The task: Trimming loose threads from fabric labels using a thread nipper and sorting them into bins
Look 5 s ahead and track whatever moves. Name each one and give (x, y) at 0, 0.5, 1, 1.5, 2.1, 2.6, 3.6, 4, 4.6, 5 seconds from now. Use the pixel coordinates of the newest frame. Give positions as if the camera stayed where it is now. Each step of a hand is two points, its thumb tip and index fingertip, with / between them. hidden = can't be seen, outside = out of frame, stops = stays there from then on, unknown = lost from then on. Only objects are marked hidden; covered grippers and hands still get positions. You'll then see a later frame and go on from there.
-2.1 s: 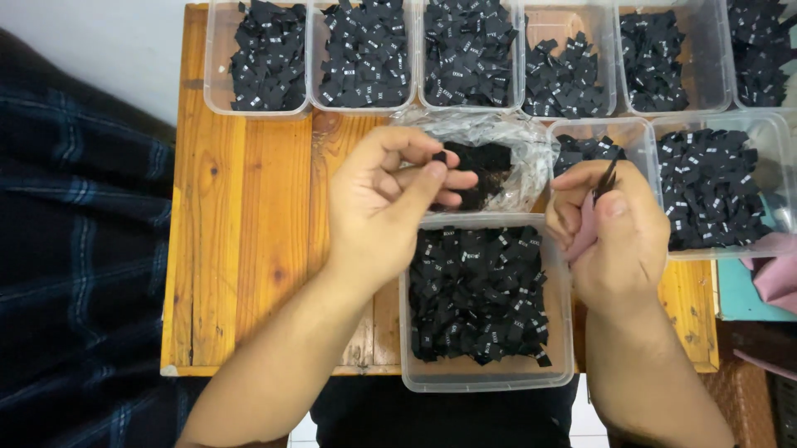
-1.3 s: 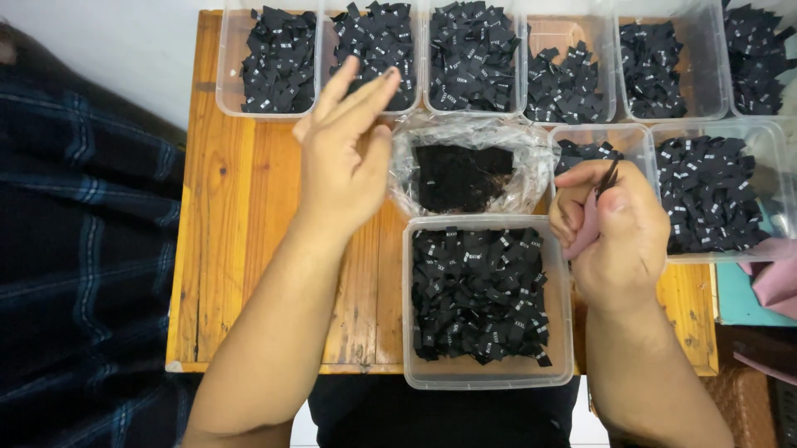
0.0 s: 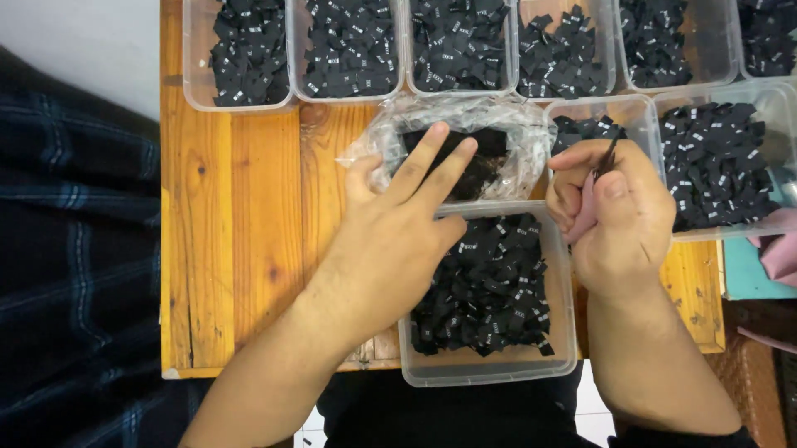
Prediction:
pink thread nipper with black blades: (593, 195) (586, 192) (569, 215) (565, 217) (553, 221) (563, 220) (577, 219) (603, 210) (677, 200) (663, 203)
small black fabric label: hidden hidden (493, 206) (498, 215) (490, 217) (493, 218) (480, 192) hidden hidden hidden
left hand: (427, 237)/(437, 251) (421, 230)/(429, 243) (472, 215)/(479, 206) (480, 217)/(493, 198) (469, 221)/(483, 185) (487, 226)/(488, 217) (475, 196)/(473, 196) (435, 77)/(432, 79) (445, 187)/(489, 177) (408, 257)/(417, 251)
right hand: (610, 178)/(557, 163) (602, 182)/(552, 165) (519, 217)/(519, 192) (512, 212)/(519, 212) (492, 222)/(498, 202) (506, 219)/(512, 217) (516, 241)/(519, 211) (553, 204)/(543, 190) (665, 175)/(608, 168) (657, 181)/(597, 170)

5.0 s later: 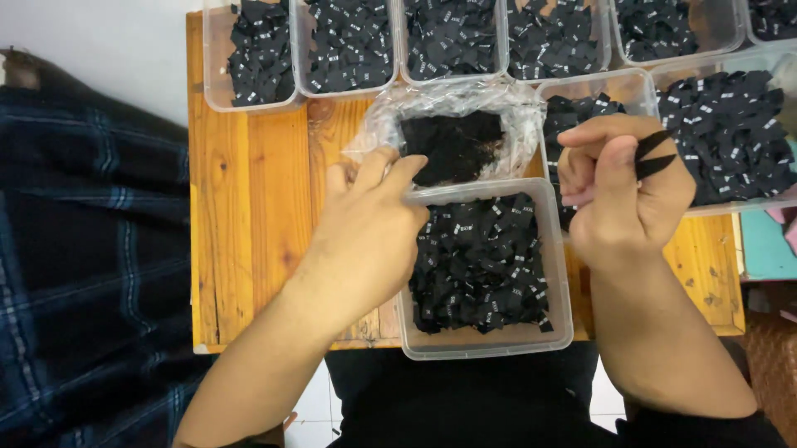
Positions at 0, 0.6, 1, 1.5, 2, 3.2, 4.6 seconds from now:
pink thread nipper with black blades: (633, 165) (634, 169) (546, 226) (550, 218) (548, 209) (558, 189) (540, 203)
left hand: (403, 235)/(412, 230) (437, 238)/(417, 242) (479, 254)/(454, 248) (475, 266)/(476, 255) (478, 217)/(481, 201) (486, 230)/(481, 192) (463, 211)/(440, 157)
right hand: (621, 143)/(572, 139) (621, 149)/(566, 144) (486, 245)/(485, 221) (499, 219)/(509, 231) (489, 207)/(495, 218) (506, 184)/(505, 187) (483, 207)/(479, 197)

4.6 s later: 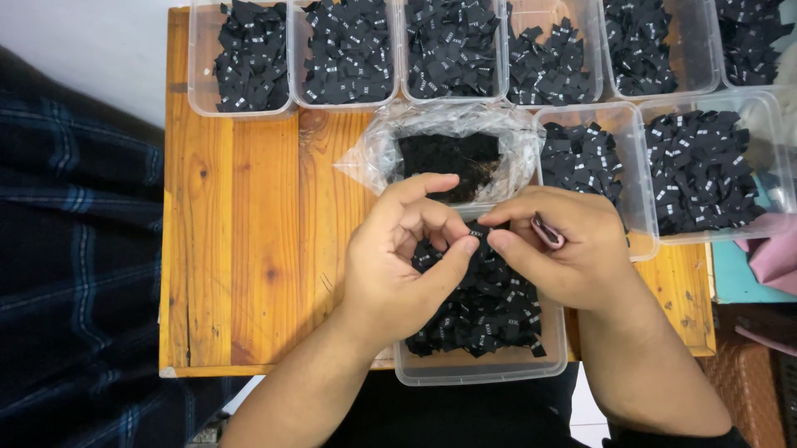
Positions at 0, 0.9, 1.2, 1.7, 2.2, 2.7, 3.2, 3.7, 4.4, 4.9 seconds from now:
pink thread nipper with black blades: (547, 231) (562, 222) (557, 225) (560, 224) (562, 226) (498, 224) (499, 234) (502, 235) (503, 233) (552, 227)
small black fabric label: (478, 231) (492, 230) (487, 228) (488, 226) (489, 225) (444, 212) (452, 222) (458, 224) (466, 225) (486, 222)
left hand: (473, 238)/(453, 182) (479, 244)/(469, 191) (489, 238)/(494, 215) (480, 232)/(484, 229) (489, 232)/(494, 215) (444, 216)/(450, 222) (452, 222)/(457, 231) (460, 224)/(463, 230) (466, 229)/(469, 227) (483, 241)/(484, 201)
right hand: (489, 232)/(485, 222) (506, 219)/(506, 225) (498, 223)/(499, 228) (496, 226)/(495, 219) (498, 225)/(501, 228) (494, 240)/(477, 209) (481, 243)/(472, 225) (480, 246)/(474, 230) (492, 240)/(480, 227) (495, 224)/(501, 226)

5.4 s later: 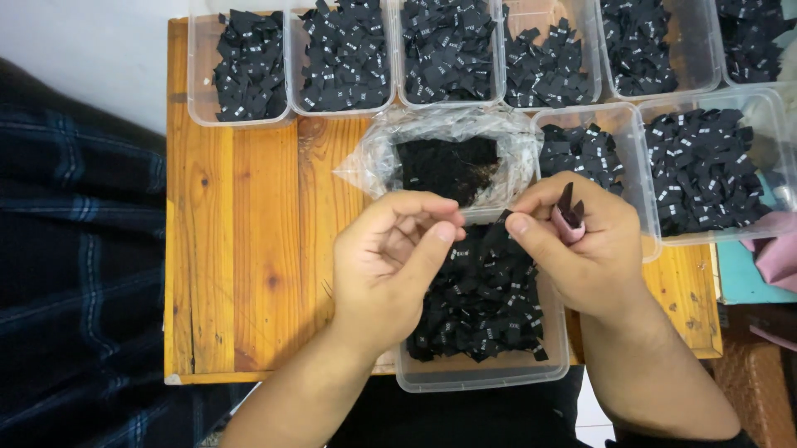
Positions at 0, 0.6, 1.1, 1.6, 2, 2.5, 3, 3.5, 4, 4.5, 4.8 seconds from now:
pink thread nipper with black blades: (568, 218) (595, 204) (600, 213) (602, 205) (619, 194) (611, 205) (607, 205) (600, 207) (599, 212) (566, 229) (560, 236)
small black fabric label: (504, 219) (447, 119) hidden hidden hidden hidden hidden hidden hidden hidden hidden
small black fabric label: hidden hidden hidden hidden hidden hidden hidden hidden (467, 230) (488, 225) (492, 229)
left hand: (450, 227)/(453, 210) (445, 135)/(438, 111) (407, 76)/(422, 60) (464, 200)/(471, 188) (423, 255)/(443, 265) (442, 272)/(447, 273) (439, 272)/(448, 282) (482, 247)/(477, 252) (471, 227)/(467, 229) (482, 234)/(480, 198) (486, 237)/(487, 204)
right hand: (514, 216)/(516, 219) (572, 212)/(545, 180) (565, 213)/(548, 181) (604, 185)/(558, 167) (603, 186)/(562, 163) (585, 191)/(560, 172) (574, 188)/(553, 171) (567, 196)/(550, 175) (566, 209)/(547, 179) (509, 223)/(510, 210) (497, 229)/(503, 222)

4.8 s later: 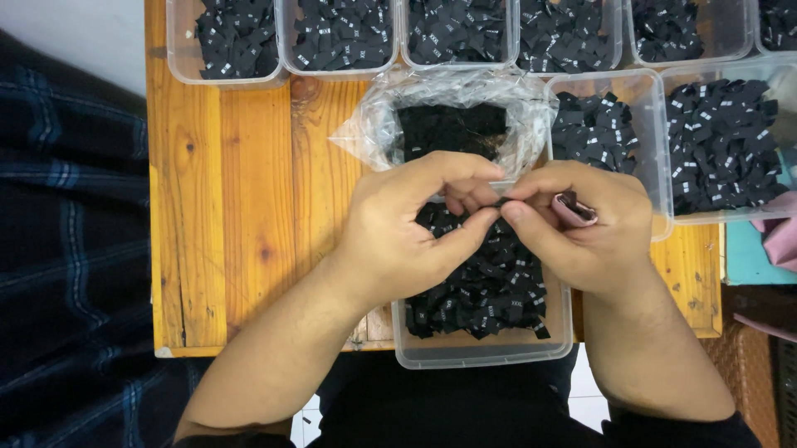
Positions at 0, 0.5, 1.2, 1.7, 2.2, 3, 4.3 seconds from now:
pink thread nipper with black blades: (574, 210) (582, 206) (581, 200) (543, 182) (538, 189) (534, 203) (540, 190)
small black fabric label: (502, 202) (505, 204) (504, 194) (488, 184) (489, 192) (496, 203) (475, 165)
left hand: (496, 210)/(500, 173) (498, 210)/(501, 173) (497, 196)/(505, 185) (481, 187)/(484, 187) (482, 197)/(485, 203) (489, 202)/(494, 205) (473, 177)/(479, 162)
right hand: (506, 202)/(513, 194) (515, 198)/(521, 196) (519, 192)/(519, 190) (526, 194)/(507, 151) (514, 201)/(500, 157) (504, 211)/(494, 167) (510, 194)/(517, 166)

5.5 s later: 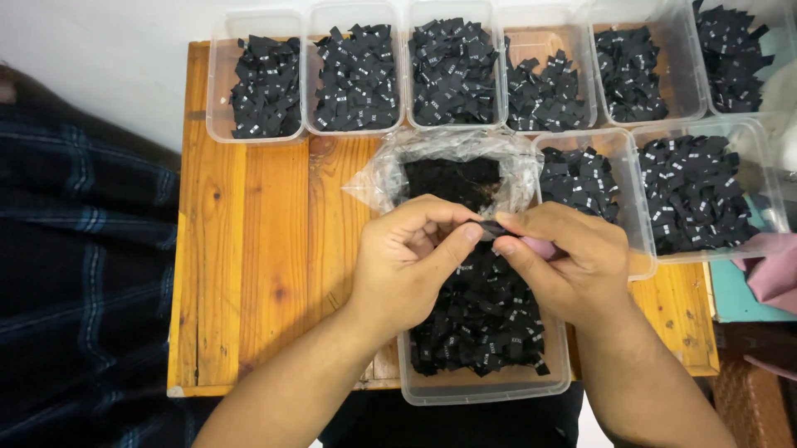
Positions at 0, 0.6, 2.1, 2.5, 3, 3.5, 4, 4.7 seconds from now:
pink thread nipper with black blades: (533, 244) (538, 239) (563, 220) (565, 220) (648, 204) (628, 206) (625, 205) (623, 203)
small black fabric label: (487, 227) (488, 221) (426, 173) hidden hidden hidden hidden hidden
left hand: (476, 229)/(477, 224) (472, 227)/(480, 214) (426, 186)/(429, 167) (415, 192)/(442, 178) (442, 283)/(466, 283) (456, 263)/(472, 255) (425, 272)/(449, 289) (429, 267)/(428, 282)
right hand: (495, 243)/(504, 220) (503, 234)/(509, 213) (527, 205)/(525, 194) (530, 202)/(527, 192) (623, 186)/(592, 174) (604, 189)/(577, 167) (592, 185)/(575, 166) (586, 183)/(574, 165)

